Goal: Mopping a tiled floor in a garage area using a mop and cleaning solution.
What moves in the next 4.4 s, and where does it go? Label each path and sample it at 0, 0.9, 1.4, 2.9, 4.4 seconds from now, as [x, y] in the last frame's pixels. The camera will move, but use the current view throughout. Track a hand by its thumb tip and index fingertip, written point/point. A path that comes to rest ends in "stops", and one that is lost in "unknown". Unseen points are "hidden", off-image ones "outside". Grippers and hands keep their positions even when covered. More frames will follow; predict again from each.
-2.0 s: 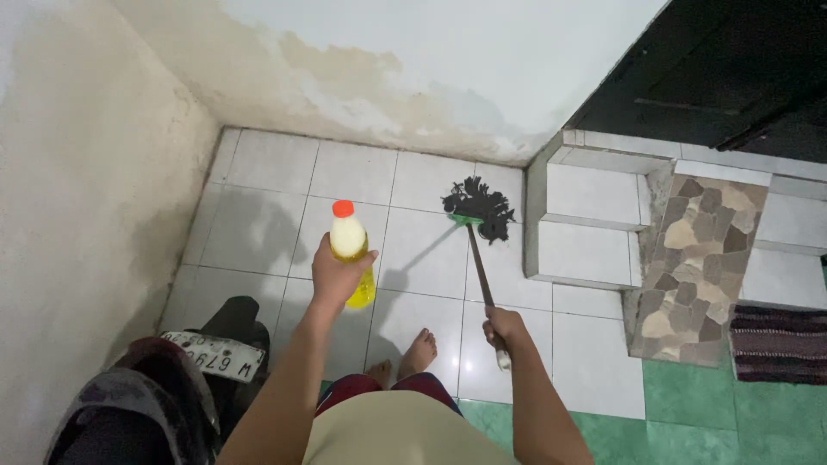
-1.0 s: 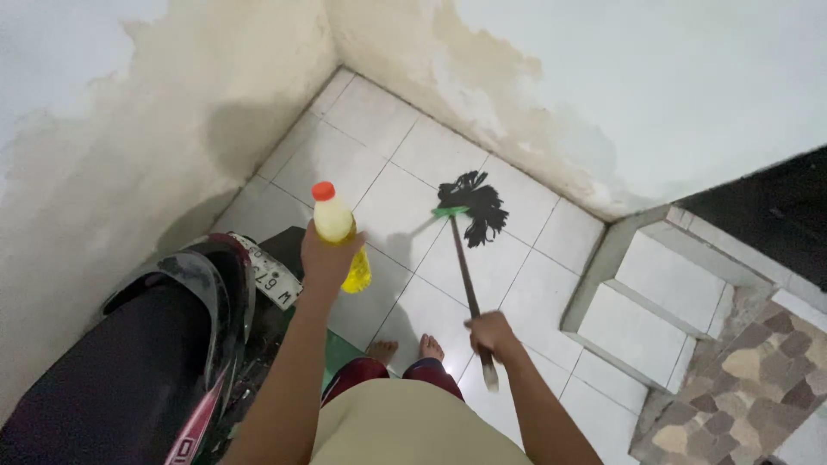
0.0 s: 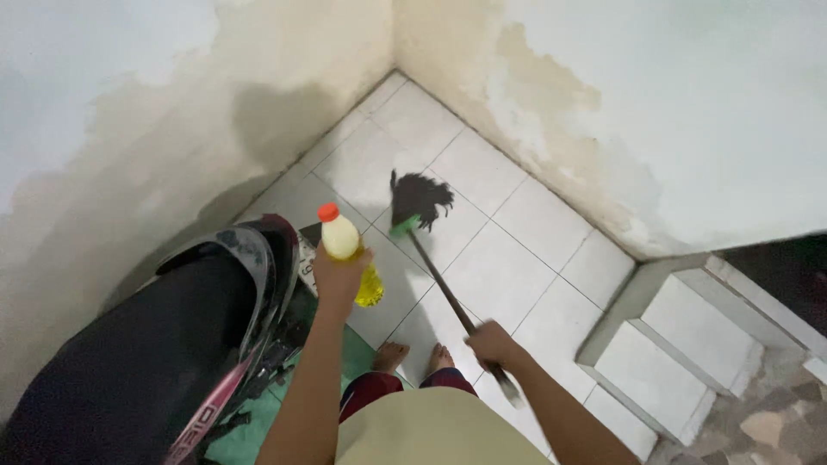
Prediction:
bottle of yellow cleaner with orange cap: [345, 249] [402, 262] [488, 312] [570, 375] outside
mop with black strings and dark handle: [435, 275] [462, 328] [517, 336] [587, 423] outside
left hand: [374, 253]/[352, 239] [425, 267]/[408, 249] [510, 327]/[490, 300] [590, 396]/[578, 366] outside/[507, 454]
right hand: [477, 353]/[477, 352] [486, 416]/[484, 435] [510, 384]/[508, 403] outside outside

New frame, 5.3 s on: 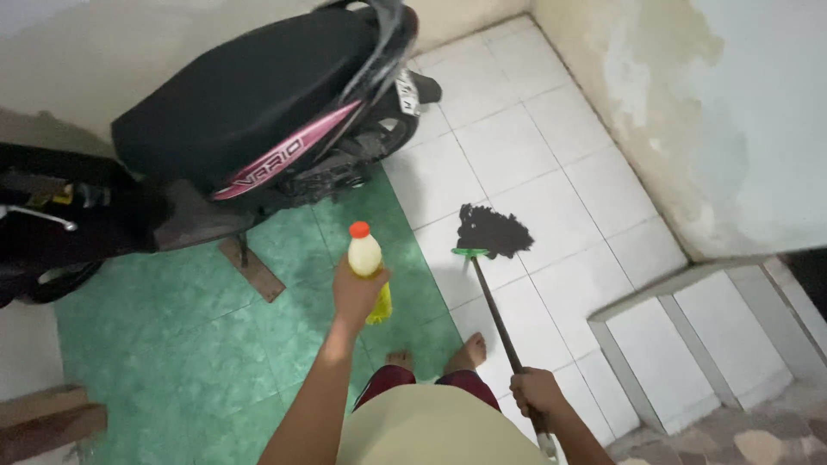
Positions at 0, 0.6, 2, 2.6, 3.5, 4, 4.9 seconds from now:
bottle of yellow cleaner with orange cap: [367, 269] [339, 274] [297, 287] [349, 286] [502, 329] [576, 328] [537, 348]
mop with black strings and dark handle: [491, 302] [458, 278] [379, 291] [471, 328] [565, 368] [596, 378] [588, 403]
left hand: [391, 269]/[370, 254] [361, 273]/[338, 260] [322, 284]/[296, 275] [372, 291]/[354, 274] [525, 342]/[506, 311] [600, 345]/[582, 312] [562, 365]/[539, 336]
right hand: [512, 384]/[512, 385] [487, 351]/[491, 356] [426, 349]/[428, 354] [485, 396]/[485, 413] [561, 439]/[561, 460] [588, 436]/[585, 450] outside

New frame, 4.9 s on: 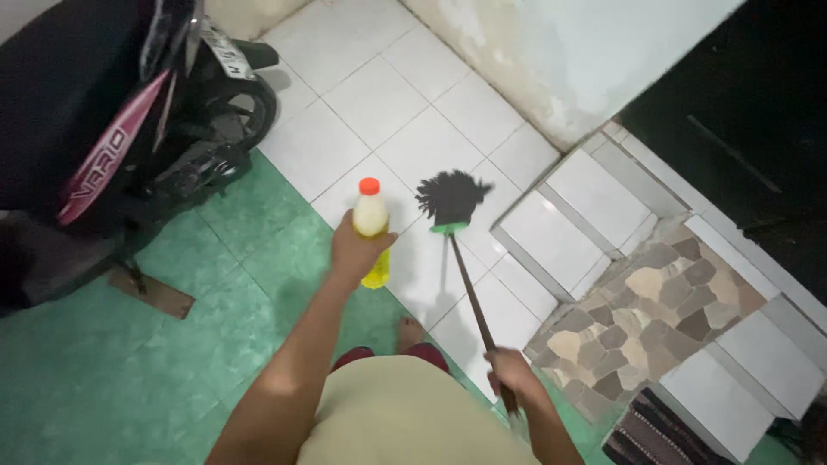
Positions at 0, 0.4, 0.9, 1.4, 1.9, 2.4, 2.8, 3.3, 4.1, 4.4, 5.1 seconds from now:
bottle of yellow cleaner with orange cap: [372, 230] [315, 266] [226, 323] [209, 336] [257, 333] [238, 399] [244, 423] outside outside outside outside
mop with black strings and dark handle: [467, 280] [412, 284] [379, 304] [358, 298] [386, 340] [344, 295] [387, 345] [300, 320] [294, 326] [302, 367] [262, 405]
left hand: [395, 236]/[373, 220] [340, 269]/[314, 254] [252, 314]/[228, 308] [234, 323]/[206, 324] [281, 323]/[251, 317] [266, 380]/[231, 382] [266, 402]/[234, 407] [214, 464]/outside outside outside outside
right hand: [488, 355]/[486, 363] [430, 341]/[430, 347] [415, 371]/[412, 373] [388, 336]/[394, 347] [461, 396]/[463, 398] [390, 338]/[394, 341] [466, 380]/[462, 377] [332, 330]/[340, 334] [339, 327]/[348, 332] [372, 384]/[365, 386] [309, 411]/[319, 414]

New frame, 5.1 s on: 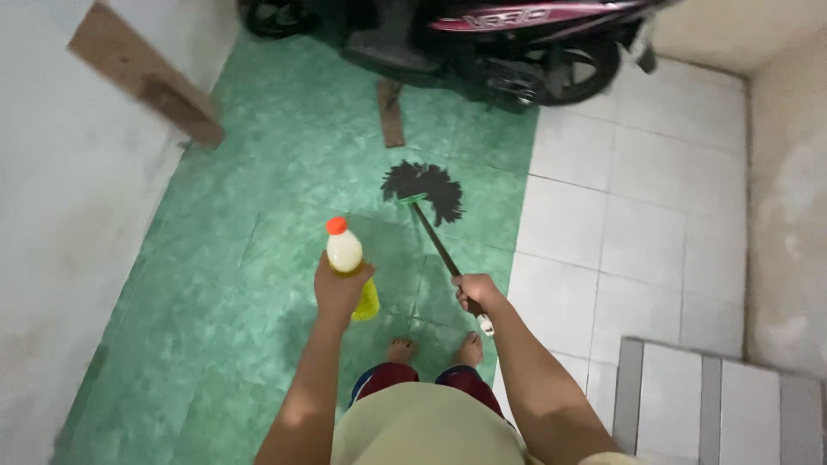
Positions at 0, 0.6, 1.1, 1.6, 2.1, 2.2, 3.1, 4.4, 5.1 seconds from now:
bottle of yellow cleaner with orange cap: [348, 266] [395, 256] [505, 293] [557, 361] [584, 409] [589, 411] [529, 381] [499, 424] [463, 427]
mop with black strings and dark handle: [437, 242] [508, 340] [556, 343] [587, 424] [620, 455] outside outside outside [523, 452]
left hand: [373, 267]/[351, 253] [416, 267]/[399, 247] [525, 311]/[518, 281] [575, 381]/[567, 346] [601, 432]/[595, 396] [605, 434]/[597, 399] [542, 405]/[540, 372] [520, 445]/[510, 408] [486, 443]/[471, 408]
right hand: [452, 279]/[459, 288] [507, 407]/[506, 422] [548, 391]/[547, 409] outside outside outside outside outside outside

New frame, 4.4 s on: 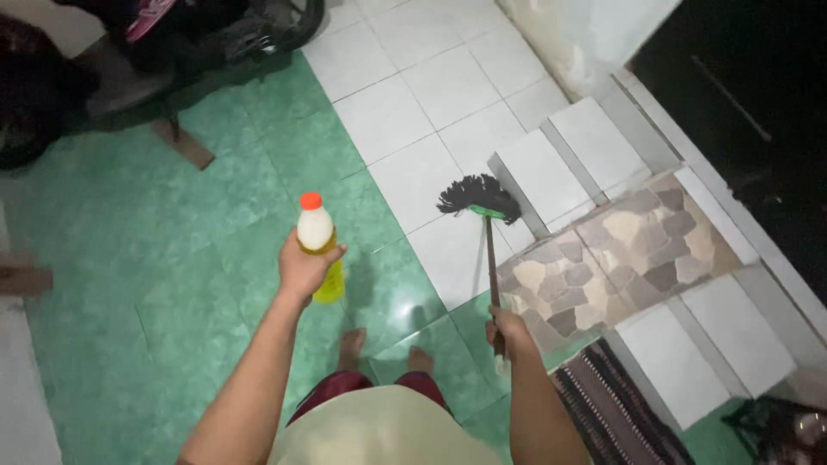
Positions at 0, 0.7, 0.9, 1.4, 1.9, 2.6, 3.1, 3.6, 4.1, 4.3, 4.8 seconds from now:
bottle of yellow cleaner with orange cap: [318, 245] [291, 268] [266, 288] [203, 343] [131, 412] [85, 464] [63, 442] [27, 364] [14, 322] outside outside
mop with black strings and dark handle: [492, 261] [414, 270] [394, 251] [341, 300] [304, 304] [213, 338] [225, 350] [170, 269] [202, 251] [177, 231] [180, 288]
left hand: [343, 246]/[322, 230] [315, 264]/[291, 252] [289, 282]/[260, 275] [224, 328]/[196, 328] [153, 390]/[128, 394] [108, 438]/[82, 448] [75, 417]/[55, 427] [44, 342]/[24, 352] [33, 301]/[5, 312] [12, 312]/outside outside
right hand: [491, 304]/[492, 318] [441, 324]/[443, 334] [412, 294]/[419, 304] [388, 346]/[388, 350] [347, 336]/[363, 349] [262, 371]/[264, 378] [287, 367]/[295, 371] [215, 280]/[219, 287] [253, 269]/[263, 277] [217, 243]/[225, 249] [231, 310]/[236, 319]

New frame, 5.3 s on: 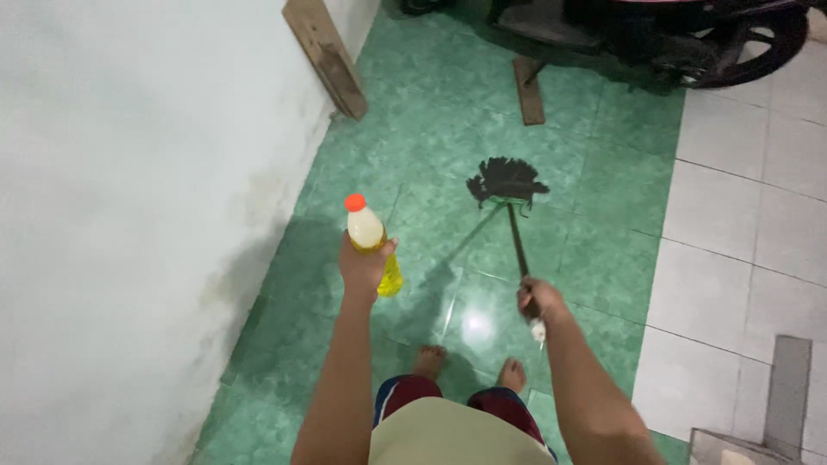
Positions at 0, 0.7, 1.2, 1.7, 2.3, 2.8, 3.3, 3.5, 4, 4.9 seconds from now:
bottle of yellow cleaner with orange cap: [370, 243] [505, 279] [587, 314] [633, 359] [654, 380] [623, 362] [637, 378] [670, 410] outside outside
mop with black strings and dark handle: [518, 243] [589, 361] [652, 356] [662, 405] outside [657, 447] outside outside outside outside
left hand: [395, 242]/[372, 229] [529, 287]/[512, 262] [611, 334]/[596, 299] [658, 381]/[643, 342] [672, 406]/[667, 371] [642, 389]/[637, 351] [654, 405]/[654, 371] [684, 443]/[683, 403] outside outside
right hand: [527, 277]/[527, 285] [597, 432]/[593, 446] [650, 401]/[646, 417] [649, 448]/[642, 462] outside outside outside outside outside outside

